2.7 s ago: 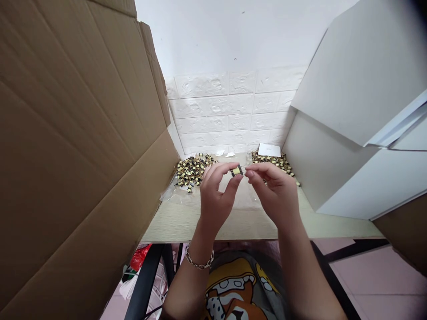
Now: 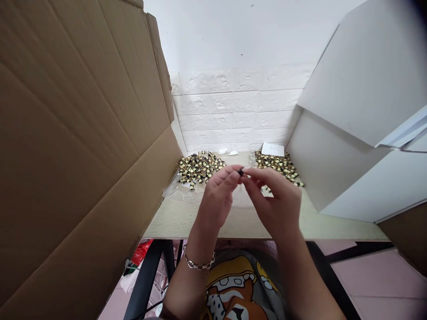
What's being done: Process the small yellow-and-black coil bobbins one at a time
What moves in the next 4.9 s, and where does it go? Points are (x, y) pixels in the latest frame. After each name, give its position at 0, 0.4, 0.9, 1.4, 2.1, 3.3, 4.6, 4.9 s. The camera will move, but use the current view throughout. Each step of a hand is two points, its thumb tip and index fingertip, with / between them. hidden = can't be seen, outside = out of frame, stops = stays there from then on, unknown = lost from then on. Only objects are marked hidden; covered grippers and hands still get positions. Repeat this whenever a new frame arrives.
small yellow-and-black coil bobbin: (240, 172) (241, 171) (242, 169) (242, 169) (232, 164) (236, 169) (235, 166) (231, 165)
left hand: (237, 172)/(243, 168) (239, 172)/(243, 167) (241, 173)/(243, 167) (242, 173)/(242, 167) (235, 168)/(236, 160) (237, 172)/(238, 166) (232, 164)/(237, 169) (230, 164)/(234, 164)
right hand: (246, 181)/(244, 172) (247, 180)/(243, 172) (249, 179)/(244, 172) (249, 178)/(243, 173) (242, 170)/(239, 165) (244, 166)/(243, 170) (242, 168)/(238, 169) (241, 170)/(238, 173)

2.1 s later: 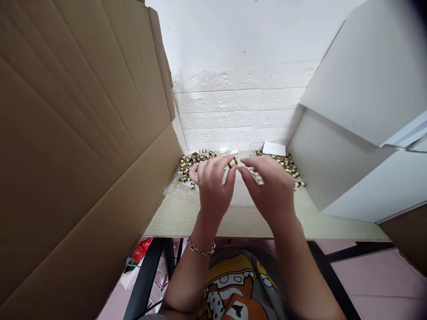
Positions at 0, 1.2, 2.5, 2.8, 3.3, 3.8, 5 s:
left hand: (236, 167)/(237, 158) (238, 171)/(239, 165) (233, 163)/(238, 168) (231, 163)/(234, 163) (230, 160)/(229, 152) (234, 162)/(235, 152) (244, 166)/(245, 159)
right hand: (243, 168)/(240, 164) (244, 165)/(243, 169) (242, 167)/(239, 168) (241, 169)/(239, 172) (246, 161)/(243, 166) (248, 163)/(245, 168) (250, 164)/(249, 167)

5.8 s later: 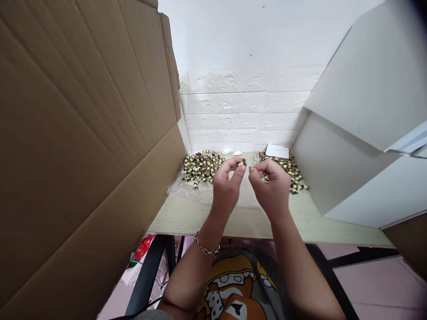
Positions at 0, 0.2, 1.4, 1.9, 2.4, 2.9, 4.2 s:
small yellow-and-black coil bobbin: (242, 164) (244, 166) (246, 167) (252, 161) (246, 157) (246, 160) (245, 164)
left hand: (244, 165)/(243, 158) (242, 165)/(245, 161) (243, 163)/(249, 164) (252, 158)/(257, 159) (242, 151)/(248, 160) (243, 156)/(252, 156) (251, 168)/(247, 160)
right hand: (253, 169)/(254, 177) (254, 169)/(254, 177) (254, 170)/(245, 167) (262, 163)/(250, 163) (260, 157)/(248, 157) (258, 160)/(254, 166) (257, 158)/(257, 159)

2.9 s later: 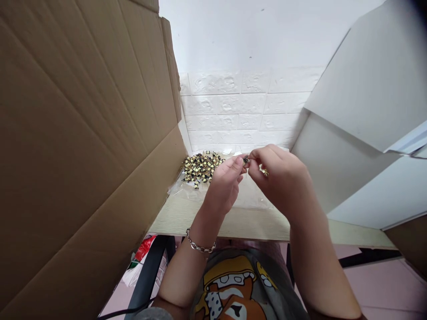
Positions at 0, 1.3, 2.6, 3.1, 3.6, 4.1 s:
small yellow-and-black coil bobbin: (246, 161) (245, 165) (247, 169) (243, 169) (248, 182) (239, 174)
left hand: (243, 157)/(252, 157) (251, 168)/(247, 161) (251, 171)/(249, 164) (238, 164)/(248, 173) (247, 177)/(250, 187) (245, 175)/(240, 179)
right hand: (257, 161)/(254, 167) (257, 159)/(256, 160) (262, 156)/(260, 173) (254, 159)/(257, 173) (244, 167)/(254, 181) (241, 169)/(250, 178)

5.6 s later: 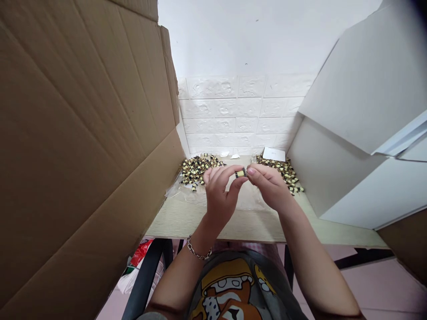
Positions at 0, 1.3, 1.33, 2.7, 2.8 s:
left hand: (246, 176)/(244, 171) (235, 171)/(241, 176) (235, 171)/(241, 177) (242, 177)/(240, 171) (242, 178)/(240, 171)

